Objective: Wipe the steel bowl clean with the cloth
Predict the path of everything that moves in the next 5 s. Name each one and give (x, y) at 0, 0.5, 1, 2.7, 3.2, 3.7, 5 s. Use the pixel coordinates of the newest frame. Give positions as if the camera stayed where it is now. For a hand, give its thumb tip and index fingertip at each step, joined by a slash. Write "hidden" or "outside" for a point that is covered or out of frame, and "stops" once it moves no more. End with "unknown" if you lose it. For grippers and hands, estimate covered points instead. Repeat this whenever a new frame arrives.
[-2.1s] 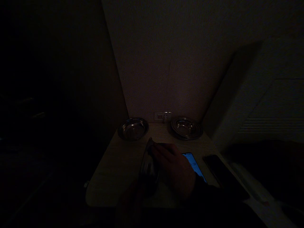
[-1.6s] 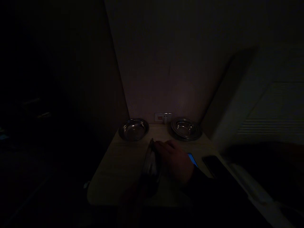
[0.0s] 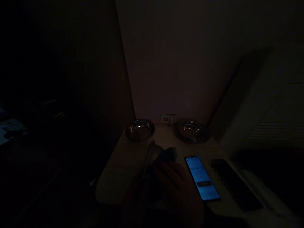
steel bowl: (153, 165) (156, 171) (155, 172) (155, 171) (155, 172) hidden (151, 170)
blue cloth: (164, 159) (168, 155) (166, 151) (172, 163) (168, 158) (165, 160) (161, 154)
left hand: (148, 180)/(149, 169) (153, 186)/(153, 175) (151, 189)/(152, 176) (141, 182)/(142, 173) (144, 185)/(146, 176) (143, 192)/(145, 177) (141, 181)/(142, 171)
right hand: (163, 182)/(153, 168) (167, 169)/(156, 157) (165, 171)/(154, 160) (170, 180)/(159, 170) (166, 169)/(156, 161) (159, 170)/(150, 163) (165, 154)/(154, 150)

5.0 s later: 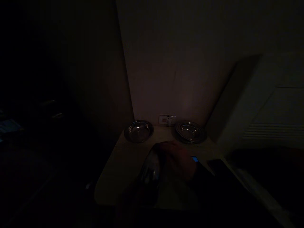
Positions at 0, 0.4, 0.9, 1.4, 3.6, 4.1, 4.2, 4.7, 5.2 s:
blue cloth: (161, 154) (167, 159) (167, 166) (168, 170) (158, 152) (165, 166) (162, 153) (157, 157) (161, 162)
left hand: (141, 181)/(142, 171) (136, 184)/(137, 175) (145, 184)/(143, 175) (147, 186)/(146, 175) unknown
right hand: (165, 154)/(154, 151) (172, 163)/(163, 155) (171, 186)/(161, 173) (165, 201)/(156, 185) (153, 171)/(147, 163) (153, 178)/(146, 171) (154, 174)/(145, 167) (160, 159)/(149, 153) (166, 156)/(159, 150)

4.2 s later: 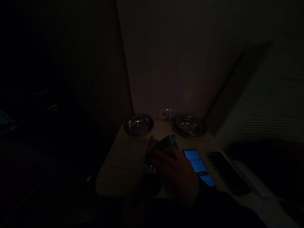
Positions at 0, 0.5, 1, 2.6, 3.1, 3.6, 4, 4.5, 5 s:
steel bowl: (152, 166) (154, 166) (150, 166) (146, 164) (142, 162) stops
blue cloth: (164, 147) (159, 150) (163, 156) (160, 160) (160, 155) (161, 172) (160, 170) (155, 168) (174, 156)
left hand: (151, 186)/(151, 173) (147, 182)/(147, 172) (137, 179)/(137, 171) (140, 179)/(139, 170) (139, 175)/(138, 165) (132, 168)/(130, 159) (134, 168)/(132, 159) (136, 169)/(134, 159) (141, 172)/(139, 166)
right hand: (157, 167)/(147, 161) (162, 152)/(151, 146) (168, 150)/(161, 143) (162, 165)/(151, 152) (164, 147)/(154, 141) (171, 160)/(167, 155) (168, 164)/(166, 155) (158, 175)/(157, 159) (172, 152)/(171, 149)

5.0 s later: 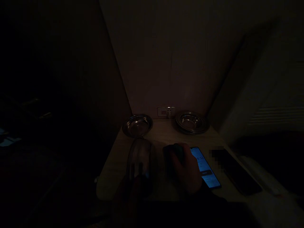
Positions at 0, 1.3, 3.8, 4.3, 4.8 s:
steel bowl: (140, 166) (147, 165) hidden hidden hidden
blue cloth: (173, 156) (161, 172) (153, 162) (152, 157) (149, 165)
left hand: (137, 176)/(137, 169) (140, 186)/(141, 176) unknown
right hand: (171, 152)/(170, 149) (161, 190)/(149, 179) (138, 182)/(129, 173) (147, 178)/(137, 166) (161, 165)/(158, 151)

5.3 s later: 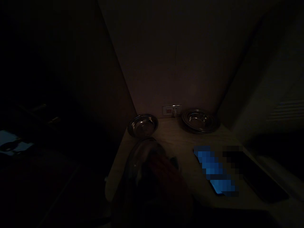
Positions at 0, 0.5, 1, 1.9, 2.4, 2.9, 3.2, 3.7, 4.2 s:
steel bowl: (145, 166) (143, 168) (145, 168) (148, 177) (151, 175) (152, 175) (155, 175) (154, 176) (153, 172)
blue cloth: (157, 174) (161, 170) (160, 170) (167, 181) (167, 183) (166, 181) (170, 182) (171, 182) (166, 171)
left hand: (130, 178)/(129, 166) (129, 179)/(129, 167) (131, 180)/(128, 167) (128, 177)/(132, 169) (134, 182)/(134, 171) (135, 180)/(135, 167) (138, 178)/(137, 165) (139, 186)/(138, 174) (136, 180)/(135, 168)
right hand: (158, 170)/(148, 155) (157, 173)/(146, 160) (151, 177)/(139, 167) (172, 194)/(161, 180) (159, 197)/(146, 187) (149, 187)/(140, 179) (153, 186)/(145, 177) (155, 188)/(146, 177) (155, 194)/(145, 184)

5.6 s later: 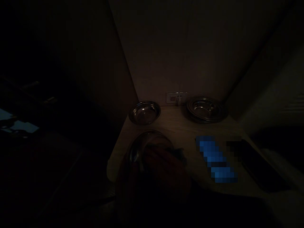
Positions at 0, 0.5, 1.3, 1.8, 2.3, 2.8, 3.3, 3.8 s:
blue cloth: (168, 156) (174, 167) (168, 159) (170, 165) (173, 164) (174, 162) (173, 166) (171, 160)
left hand: (136, 172)/(134, 162) (136, 165)/(134, 152) (135, 167)/(133, 155) (135, 178)/(133, 167) (135, 177)/(134, 165) (138, 171)/(132, 155) (139, 169)/(135, 154) (139, 167)/(135, 153)
right hand: (155, 173)/(144, 163) (156, 172)/(147, 162) (148, 178)/(139, 168) (156, 169)/(146, 160) (163, 172)/(153, 162) (159, 164)/(148, 154) (158, 165)/(146, 158) (153, 170)/(143, 161)

